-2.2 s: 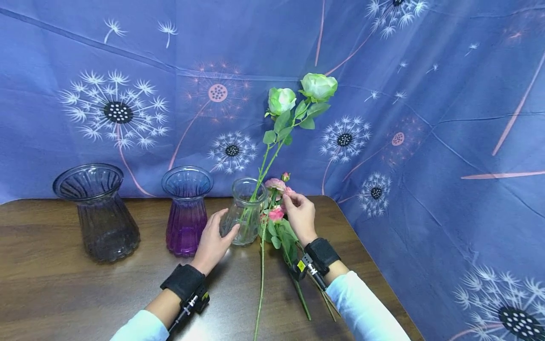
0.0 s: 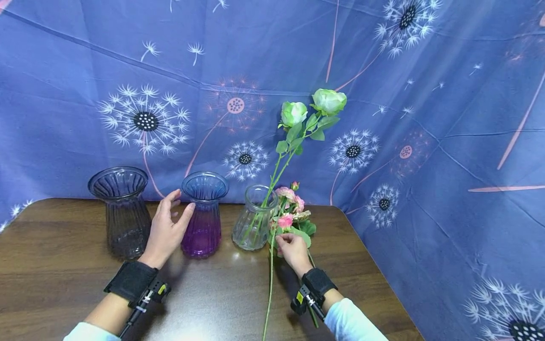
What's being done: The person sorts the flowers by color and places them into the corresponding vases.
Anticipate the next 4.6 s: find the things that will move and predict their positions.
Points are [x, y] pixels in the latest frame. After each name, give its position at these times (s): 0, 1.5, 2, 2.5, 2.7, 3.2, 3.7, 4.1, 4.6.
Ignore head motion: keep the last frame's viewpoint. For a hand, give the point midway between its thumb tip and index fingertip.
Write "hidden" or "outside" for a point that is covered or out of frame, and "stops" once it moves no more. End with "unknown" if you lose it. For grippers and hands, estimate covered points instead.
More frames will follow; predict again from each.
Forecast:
long-stemmed pink peony with bud: [273, 237] [272, 238] [276, 236] [282, 233] [286, 229] [303, 214] [320, 197] [329, 176] [327, 134]
left hand: [187, 198] [195, 204] stops
right hand: [281, 240] [275, 241] [279, 238] [285, 233] [290, 230] [306, 221] [323, 206] [330, 186] [324, 149]

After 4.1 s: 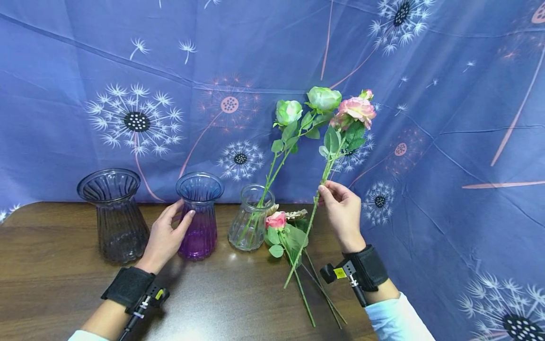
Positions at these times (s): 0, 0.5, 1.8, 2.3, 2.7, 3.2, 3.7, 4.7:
long-stemmed pink peony with bud: [325, 175] [323, 133] [257, 68] [246, 67] [243, 72] [237, 86] [228, 98] [217, 127]
right hand: [327, 186] [320, 148] [256, 78] [246, 76] [242, 85] [237, 98] [229, 111] [218, 136]

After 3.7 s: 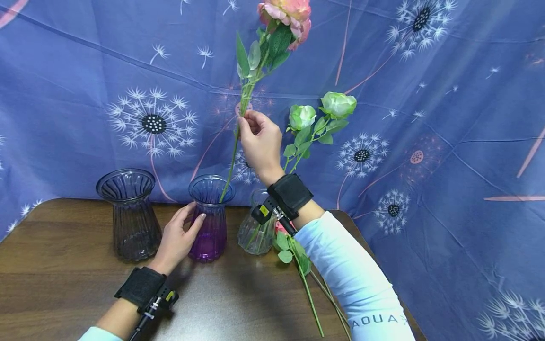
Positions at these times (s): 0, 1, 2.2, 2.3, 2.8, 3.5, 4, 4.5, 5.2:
long-stemmed pink peony with bud: [244, 102] [232, 131] [224, 156] [224, 157] [223, 158] stops
right hand: [244, 115] [233, 139] [224, 169] [225, 169] [224, 171] [223, 174] [224, 176] [224, 174] [228, 168]

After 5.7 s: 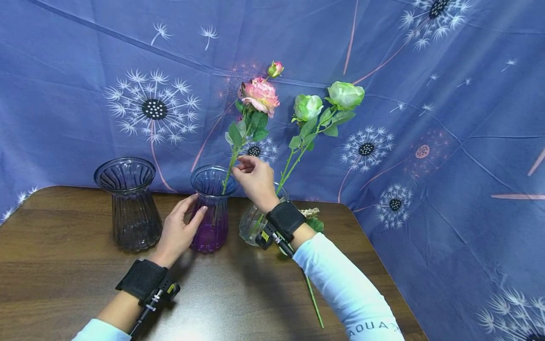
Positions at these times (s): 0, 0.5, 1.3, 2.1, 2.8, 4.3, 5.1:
short-stemmed coral pink rose: [306, 278] [306, 278] [306, 278] [306, 278] [306, 278] [302, 254] [313, 244]
right hand: [239, 163] [253, 170] [289, 185] [307, 227] [311, 258] [302, 266] [313, 251]

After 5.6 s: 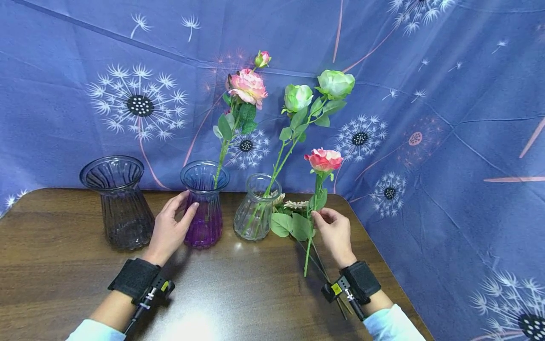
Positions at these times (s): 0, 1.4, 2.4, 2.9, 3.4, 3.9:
short-stemmed coral pink rose: [314, 207] [279, 123] [238, 108] [229, 128] [222, 144] [216, 154]
right hand: [320, 215] [278, 134] [236, 119] [228, 135] [223, 150] [220, 159]

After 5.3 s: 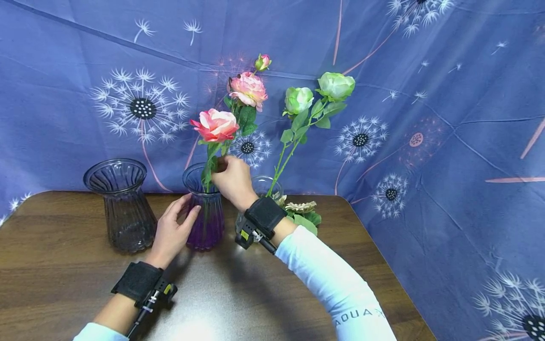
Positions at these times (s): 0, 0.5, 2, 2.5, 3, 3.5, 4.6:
short-stemmed coral pink rose: [209, 172] [205, 186] stops
left hand: [197, 201] [197, 201] [181, 206] [133, 209] [109, 210] [109, 204] [113, 208]
right hand: [215, 169] [212, 172] [276, 185] [304, 195] [315, 228] [314, 245] [306, 251]

